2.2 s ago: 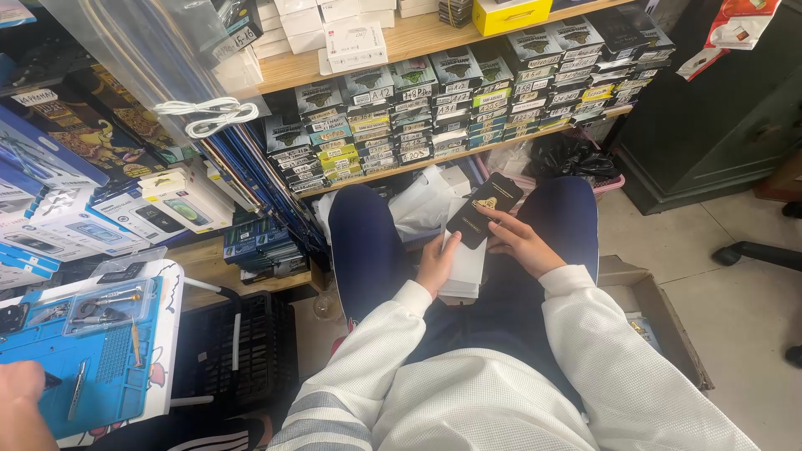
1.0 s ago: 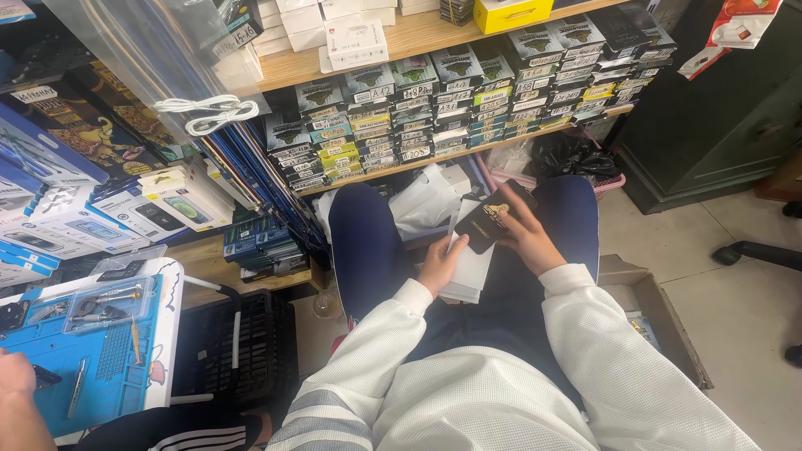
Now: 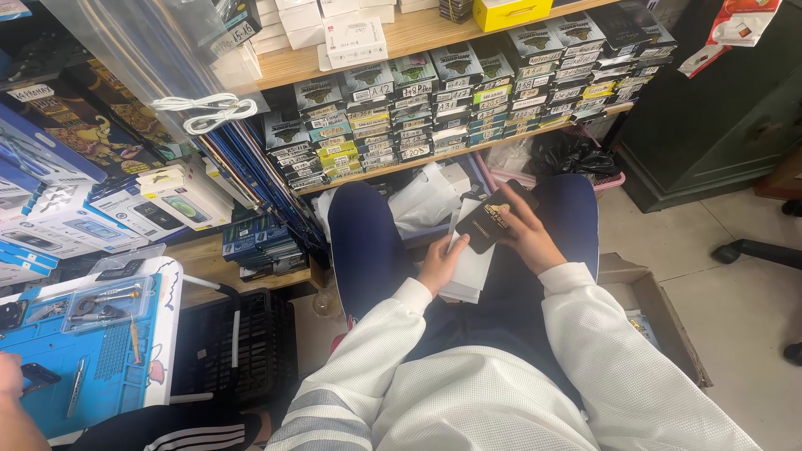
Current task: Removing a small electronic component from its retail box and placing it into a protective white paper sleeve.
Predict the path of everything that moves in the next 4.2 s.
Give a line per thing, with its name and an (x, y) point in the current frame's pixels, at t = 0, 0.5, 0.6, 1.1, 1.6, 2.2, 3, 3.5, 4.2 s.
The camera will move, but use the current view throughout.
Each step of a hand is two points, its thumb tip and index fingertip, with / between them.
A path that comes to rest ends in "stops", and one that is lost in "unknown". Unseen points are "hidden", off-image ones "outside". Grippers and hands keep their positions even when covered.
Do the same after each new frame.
black screen protector with gold logo: (496, 217) (489, 209) (489, 208) (491, 211) (479, 205) (477, 204) (487, 210) (491, 212) (495, 214)
left hand: (469, 236)/(472, 240) (464, 233)/(469, 239) (464, 233)/(470, 236) (466, 233)/(470, 240) (454, 228)/(459, 234) (454, 229)/(459, 233) (463, 230)/(468, 239) stops
right hand: (500, 210)/(500, 183) (474, 248)/(464, 221) (474, 251)/(462, 226) (506, 209)/(519, 178) (477, 240)/(468, 218) (477, 245)/(461, 240) (508, 208)/(517, 180) (479, 228)/(463, 223) (474, 241)/(464, 221)

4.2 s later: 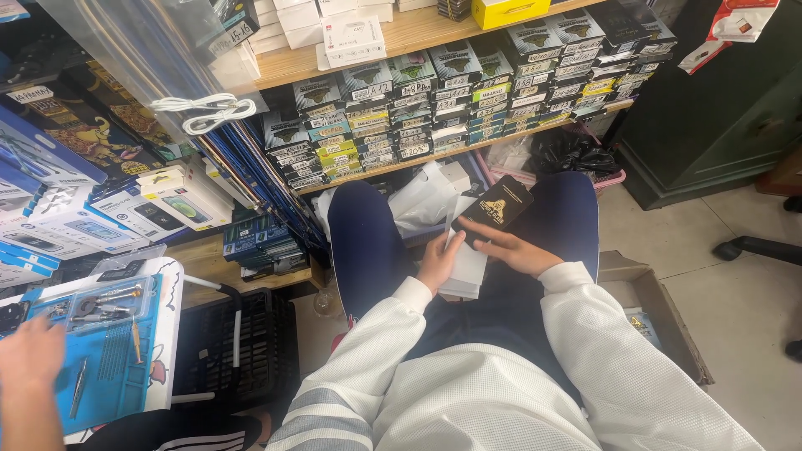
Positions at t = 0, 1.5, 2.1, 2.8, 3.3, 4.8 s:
black screen protector with gold logo: (494, 212) (489, 218) (525, 186) (501, 204) (496, 214) hidden
white paper sleeve: (455, 220) (473, 256) (477, 265) (479, 267) (479, 266) (471, 260)
stack of white paper sleeves: (466, 267) (450, 265) (457, 241) (458, 238) (457, 238) (453, 228)
left hand: (464, 233)/(469, 238) (458, 223)/(459, 223) (474, 240)/(476, 243) (472, 239)/(474, 241) (472, 241)/(477, 244) (467, 232)/(467, 233)
right hand: (473, 239)/(463, 219) (502, 213)/(494, 204) (540, 193)/(540, 178) (516, 202)/(509, 190) (506, 207)/(525, 171) (485, 227)/(480, 223)

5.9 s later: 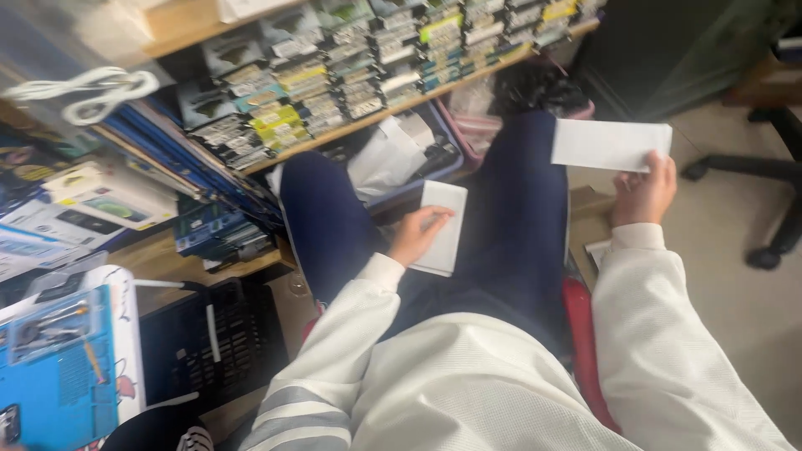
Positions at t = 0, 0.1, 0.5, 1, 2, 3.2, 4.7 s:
white paper sleeve: (610, 145) (643, 182) (650, 300) hidden hidden hidden hidden
stack of white paper sleeves: (439, 228) (445, 230) (454, 232) (450, 225) (432, 214) (425, 236) (424, 238)
left hand: (444, 220)/(451, 217) (451, 226)/(459, 220) (461, 226)/(468, 224) (457, 219)/(465, 213) (435, 210)/(445, 203) (439, 201)/(425, 188) (433, 200)/(434, 208)
right hand: (653, 156)/(652, 158) (683, 197)/(683, 191) (679, 315)/(681, 313) (637, 309)/(656, 318) (604, 169)/(608, 168) (460, 165)/(457, 157) (466, 152)/(462, 154)

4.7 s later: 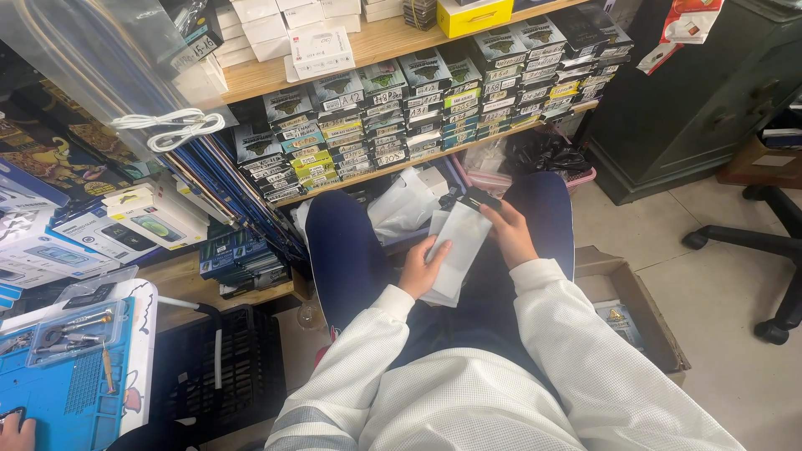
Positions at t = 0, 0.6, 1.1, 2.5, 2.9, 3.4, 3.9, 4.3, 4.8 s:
white paper sleeve: (456, 248) (457, 249) (442, 229) (437, 228) (433, 227) stops
black screen protector with gold logo: (480, 202) (500, 191) (481, 207) (468, 216) (462, 213) stops
left hand: (450, 242)/(449, 249) (450, 239)/(448, 252) (443, 236)/(448, 241) (445, 237)/(447, 253) (438, 232)/(443, 249) stops
right hand: (481, 202)/(478, 203) (513, 195)/(516, 192) (493, 199)/(497, 198) (488, 205)/(488, 184) (458, 227)/(449, 209) (470, 212)/(461, 196) (474, 211)/(477, 185) (457, 231)/(444, 221) (471, 216)/(477, 188)

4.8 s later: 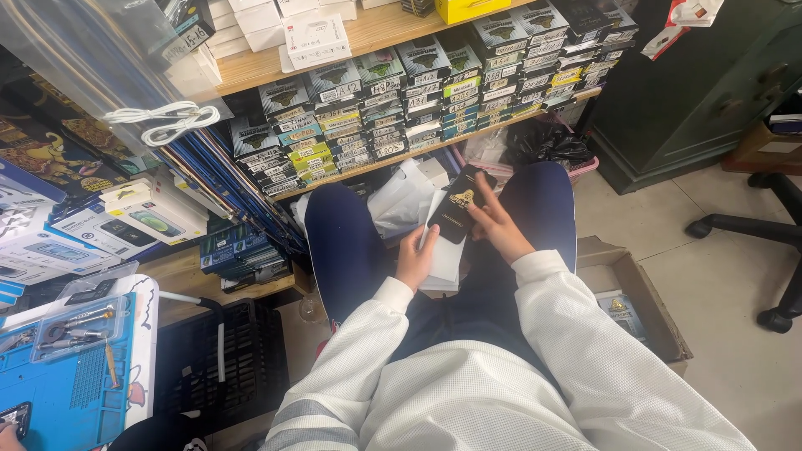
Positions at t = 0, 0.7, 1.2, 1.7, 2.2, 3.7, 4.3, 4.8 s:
right hand: (472, 207)/(479, 179) (468, 210)/(451, 209) (469, 206)/(473, 176) (460, 220)/(446, 214) (474, 198)/(482, 168) (467, 214)/(459, 199) (456, 223)/(443, 224) (483, 197)/(503, 168)

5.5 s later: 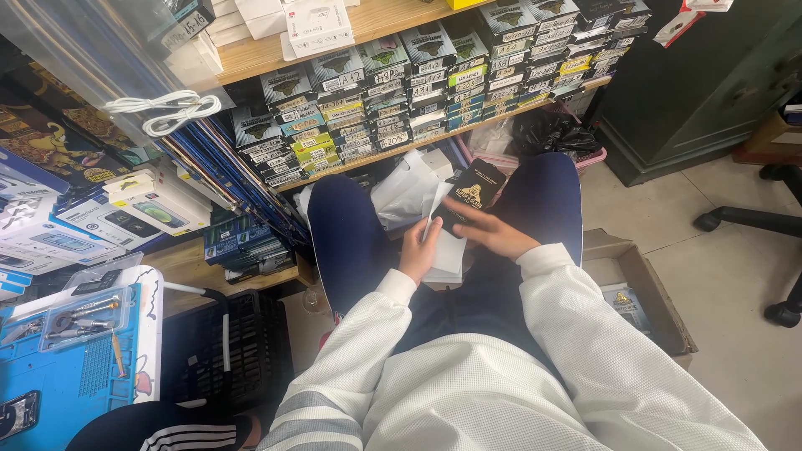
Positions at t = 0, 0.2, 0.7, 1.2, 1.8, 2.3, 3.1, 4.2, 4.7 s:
right hand: (452, 226)/(445, 199) (454, 225)/(443, 215) (485, 187)/(499, 156) (452, 229)/(441, 215) (477, 191)/(487, 160) (464, 205)/(453, 193) (456, 224)/(445, 213) (463, 209)/(452, 197) (471, 204)/(474, 176)

